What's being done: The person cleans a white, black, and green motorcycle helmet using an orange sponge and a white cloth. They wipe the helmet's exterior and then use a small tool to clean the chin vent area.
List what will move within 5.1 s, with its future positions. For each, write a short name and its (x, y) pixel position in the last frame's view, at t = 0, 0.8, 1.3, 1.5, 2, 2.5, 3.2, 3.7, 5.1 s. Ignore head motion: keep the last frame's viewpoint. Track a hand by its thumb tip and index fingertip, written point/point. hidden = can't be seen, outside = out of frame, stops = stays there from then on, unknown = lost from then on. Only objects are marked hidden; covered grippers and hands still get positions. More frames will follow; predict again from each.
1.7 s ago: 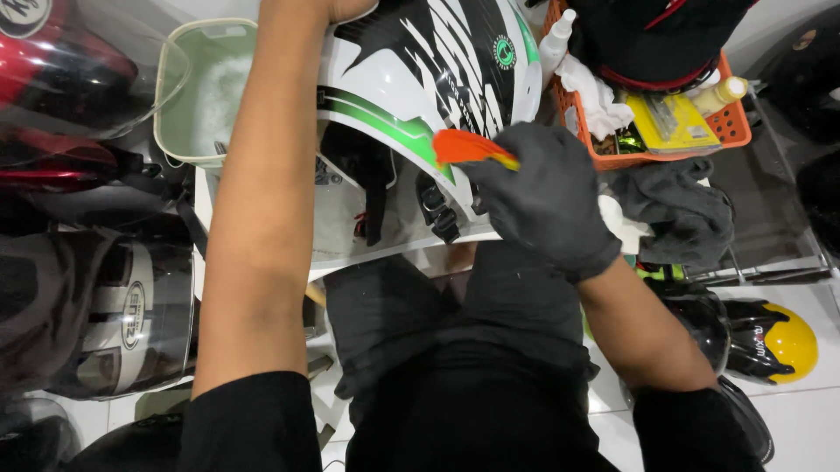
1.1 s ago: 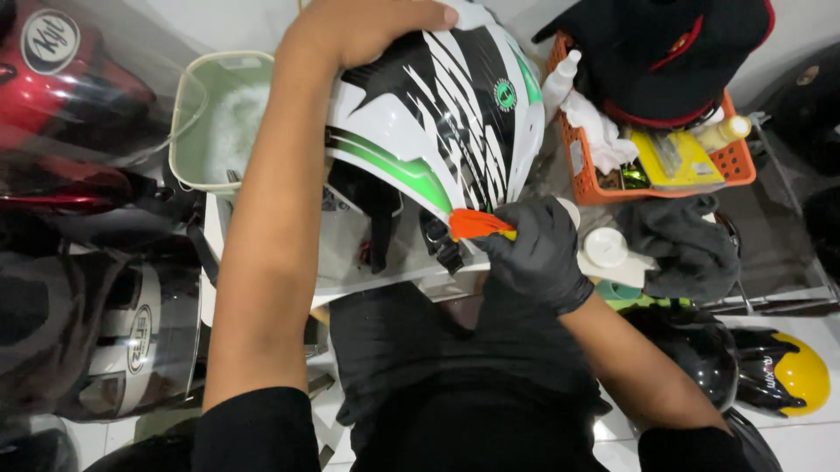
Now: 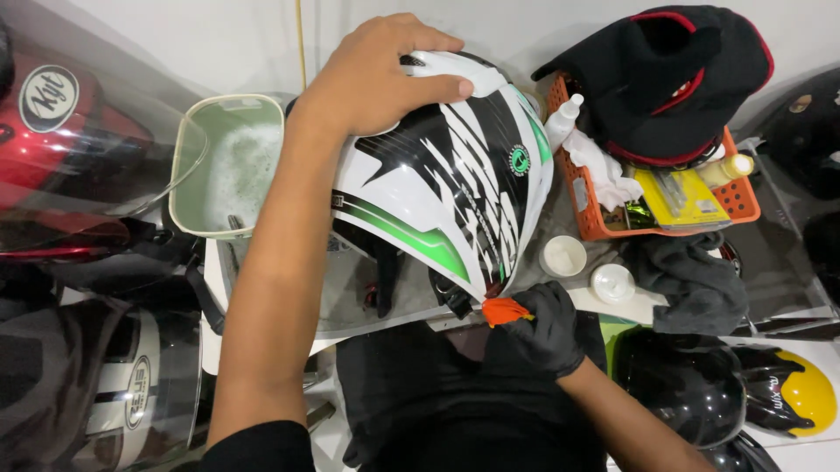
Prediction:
white, black and green motorcycle helmet: (433, 168) (433, 168) (433, 168) (433, 168) (433, 168) (419, 174) (428, 126) (422, 137) (422, 137)
orange and yellow cloth: (505, 312) (511, 301) (518, 284) (527, 259) (518, 303) (504, 294) (481, 241) (495, 249) (478, 243)
left hand: (467, 90)/(461, 50) (435, 73)/(437, 41) (448, 79)/(450, 43) (445, 77)/(447, 41) (445, 80)/(447, 40) (409, 95)/(404, 34) (304, 119)/(318, 75) (342, 94)/(321, 42) (433, 128)/(398, 39)
right hand: (502, 311)/(493, 299) (522, 277)/(528, 257) (527, 269)/(535, 242) (539, 247)/(541, 208) (523, 290)/(531, 255) (522, 215)/(532, 192) (473, 226)/(505, 201) (492, 255)/(495, 243) (451, 264)/(472, 233)

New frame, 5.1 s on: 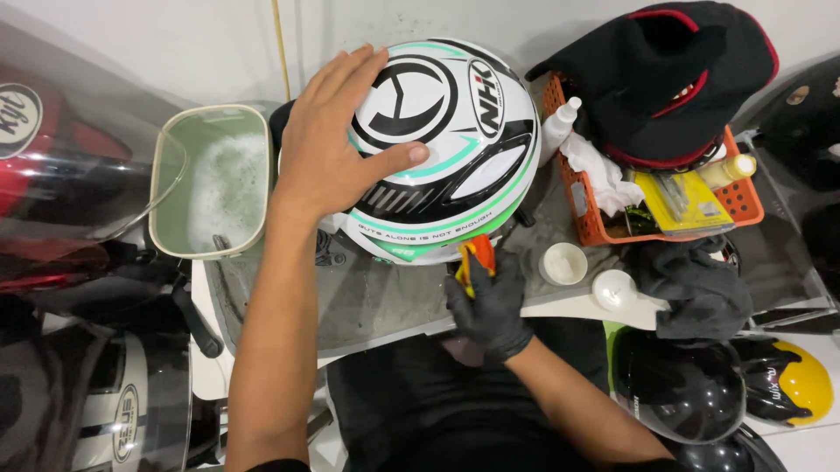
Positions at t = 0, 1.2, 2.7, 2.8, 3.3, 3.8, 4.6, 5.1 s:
orange and yellow cloth: (475, 260) (629, 189) (555, 197) stops
black-handled screwdriver: hidden hidden (575, 255) (577, 270) (515, 349) (506, 332) (475, 387) (481, 388)
left hand: (424, 148)/(384, 53) (358, 332)/(359, 320) (428, 346)/(426, 336) (450, 344)/(449, 330) (504, 354)/(492, 333) (433, 318)/(437, 324) (412, 357)/(433, 372) (457, 387)/(467, 379)
right hand: (448, 280)/(468, 248) (648, 186)/(642, 177) (574, 270)/(599, 274) (578, 287)/(603, 284) (517, 335)/(541, 342) (503, 340)/(526, 339) (476, 402)/(471, 403) (482, 408)/(458, 386)

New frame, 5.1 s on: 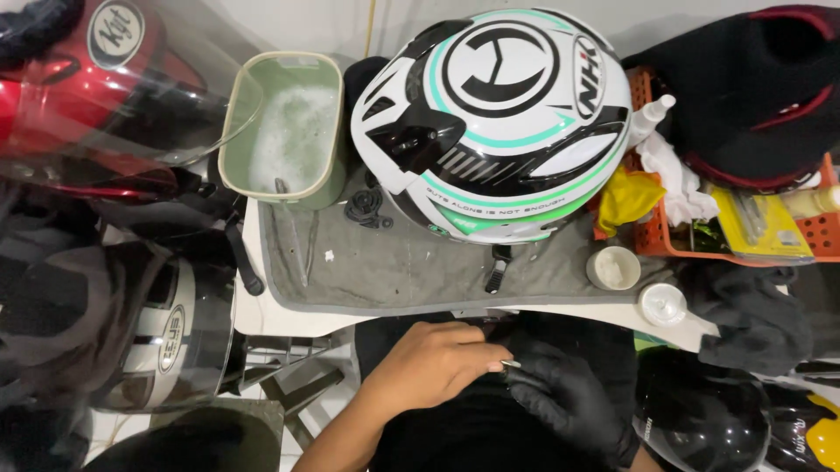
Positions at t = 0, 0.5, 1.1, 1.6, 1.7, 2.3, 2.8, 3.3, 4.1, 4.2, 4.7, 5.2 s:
black-handled screwdriver: (517, 368) (510, 367) (539, 363) (562, 350) (566, 338) (590, 310) (603, 317) (579, 343) (624, 358) (628, 349) (503, 302) (342, 258)
left hand: (495, 363)/(505, 358) (487, 366)/(491, 360) (512, 356)/(518, 358) (539, 344)/(551, 345) (544, 334)/(550, 334) (563, 310)/(571, 307) (570, 307)/(585, 306) (551, 356)/(574, 331) (656, 360)/(643, 347) (655, 346)/(642, 337) (513, 304)/(520, 325) (375, 246)/(358, 247)
right hand: (515, 388)/(493, 364) (516, 380)/(510, 360) (543, 373)/(535, 354) (567, 356)/(560, 348) (575, 346)/(562, 323) (599, 317)/(594, 300) (611, 333)/(601, 312) (580, 359)/(572, 338) (614, 360)/(596, 363) (620, 352)/(600, 354) (688, 257)/(670, 239) (600, 207)/(607, 202)

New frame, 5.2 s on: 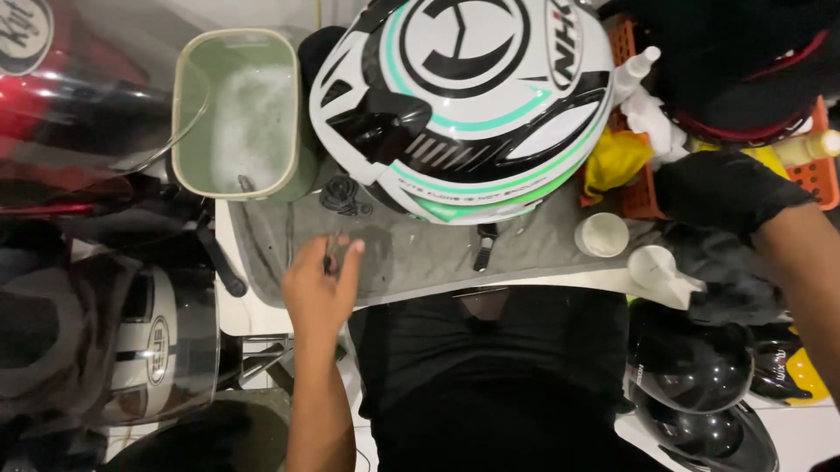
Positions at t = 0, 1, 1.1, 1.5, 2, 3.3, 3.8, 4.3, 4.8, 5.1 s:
black-handled screwdriver: (327, 262) (316, 206) (313, 216) (296, 282) (366, 300) (432, 268) (425, 263) (428, 259) (427, 263) (434, 265)
black round visor mount plate: (343, 195) (342, 201) (344, 206) (338, 254) (417, 288) (486, 227) stops
left hand: (360, 246)/(343, 248) (349, 210)/(312, 195) (343, 215)/(316, 205) (328, 262)/(306, 262) (407, 292)/(384, 285) (473, 230)/(447, 238) (471, 228)/(439, 239) (476, 228)/(447, 239) (471, 224)/(442, 236) (470, 226)/(445, 230)
right hand: (593, 173)/(599, 168) (666, 206)/(664, 182) (668, 214)/(665, 188) (669, 174)/(673, 160) (644, 281)/(648, 264) (537, 241)/(546, 228) (487, 242)/(506, 224) (524, 231)/(540, 222) (504, 249)/(517, 239) (486, 232)/(495, 222)

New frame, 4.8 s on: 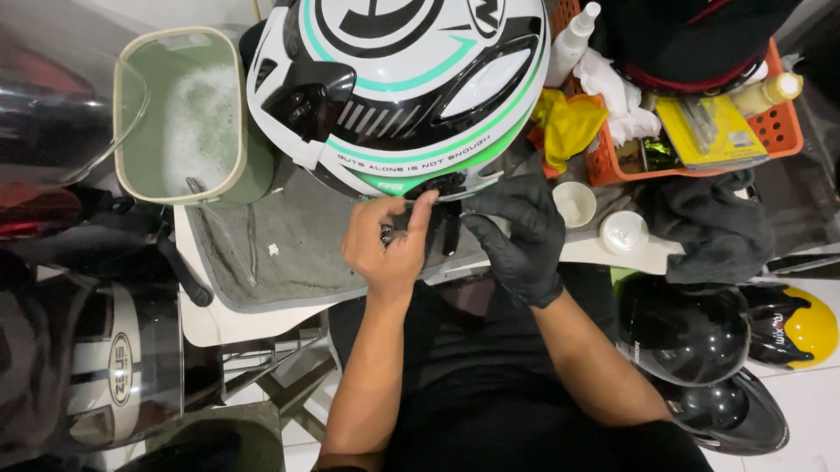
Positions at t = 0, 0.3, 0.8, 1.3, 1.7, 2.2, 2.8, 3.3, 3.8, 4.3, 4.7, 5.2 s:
black-handled screwdriver: (388, 236) (397, 237) (401, 237) (411, 232) (409, 230) (386, 251) (406, 250) (400, 236) (407, 244) (487, 251) (496, 238) (486, 249)
left hand: (430, 192)/(402, 206) (430, 194)/(405, 201) (430, 191)/(408, 194) (430, 186)/(416, 191) (430, 188)/(417, 194) (416, 211)/(401, 214) (449, 230)/(442, 213) (438, 213)/(445, 191) (425, 211)/(445, 185) (382, 220)/(444, 191) (376, 218)/(442, 187) (386, 221)/(441, 192)
right hand: (465, 213)/(476, 200) (445, 197)/(452, 185) (440, 193)/(452, 182) (439, 185)/(456, 178) (445, 177)/(471, 173) (446, 188)/(470, 179) (450, 177)/(477, 177) (479, 194)/(486, 197) (412, 268)/(424, 242) (501, 271)/(495, 237) (522, 258)/(522, 234) (488, 262)/(499, 238)

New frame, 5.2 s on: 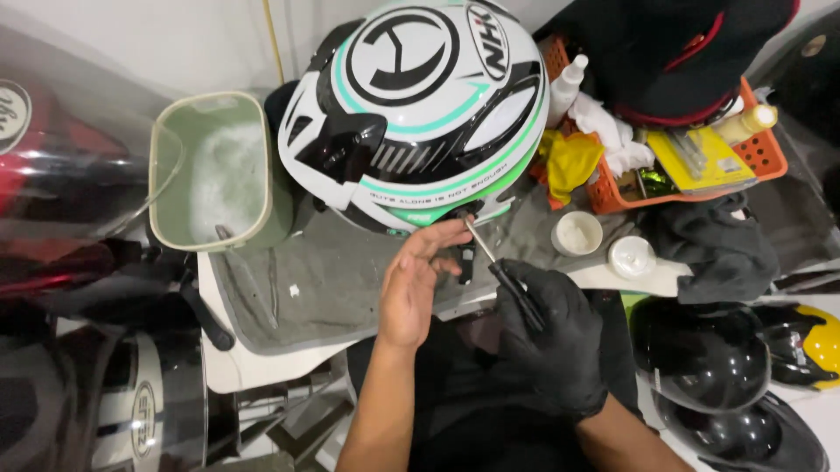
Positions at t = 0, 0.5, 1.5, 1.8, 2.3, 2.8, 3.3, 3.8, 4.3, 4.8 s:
black-handled screwdriver: (503, 277) (502, 269) (531, 240) (529, 241) (525, 240) (525, 240) (526, 235) (527, 233) (525, 235) (538, 232)
black round visor mount plate: (461, 214) (462, 215) (482, 191) stops
left hand: (408, 255)/(457, 226) (410, 258)/(459, 229) (422, 114)/(377, 25) (491, 215)/(463, 80) (480, 209)/(460, 76) (479, 196)/(459, 77) (497, 191)/(452, 84) (490, 186)/(453, 85) (471, 196)/(454, 82) (473, 198)/(453, 84)
right hand: (506, 289)/(514, 266) (508, 293)/(512, 268) (529, 259)/(549, 228) (530, 256)/(537, 231) (537, 253)/(536, 230) (529, 259)/(534, 237) (530, 251)/(540, 229) (543, 246)/(538, 226) (531, 252)/(534, 230) (540, 250)/(544, 221)

